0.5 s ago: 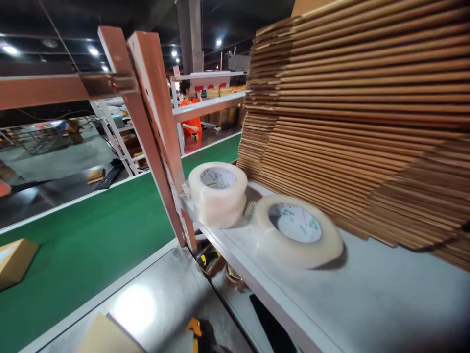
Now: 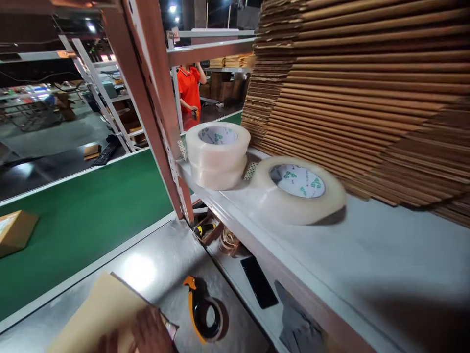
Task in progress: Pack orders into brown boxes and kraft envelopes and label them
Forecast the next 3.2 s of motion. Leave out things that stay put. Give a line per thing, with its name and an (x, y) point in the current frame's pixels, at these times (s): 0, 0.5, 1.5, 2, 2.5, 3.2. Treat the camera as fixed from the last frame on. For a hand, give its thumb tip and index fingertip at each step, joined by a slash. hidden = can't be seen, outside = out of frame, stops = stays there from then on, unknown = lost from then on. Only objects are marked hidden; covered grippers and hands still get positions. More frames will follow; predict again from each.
kraft envelope: (107, 319) outside (101, 348) (113, 343) (97, 349) (105, 338)
right hand: (136, 347)/(126, 321) (169, 335)/(166, 310) outside unknown

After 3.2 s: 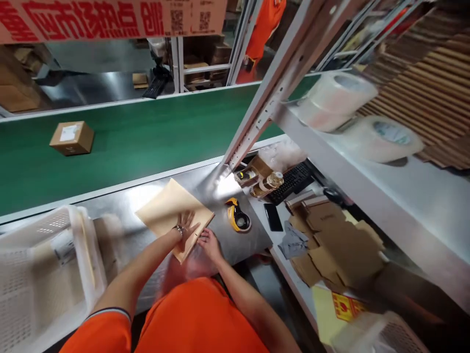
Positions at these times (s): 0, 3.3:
left hand: (180, 252)/(199, 222) (232, 285)/(226, 279)
right hand: (197, 240)/(202, 230) (238, 286)/(231, 276)

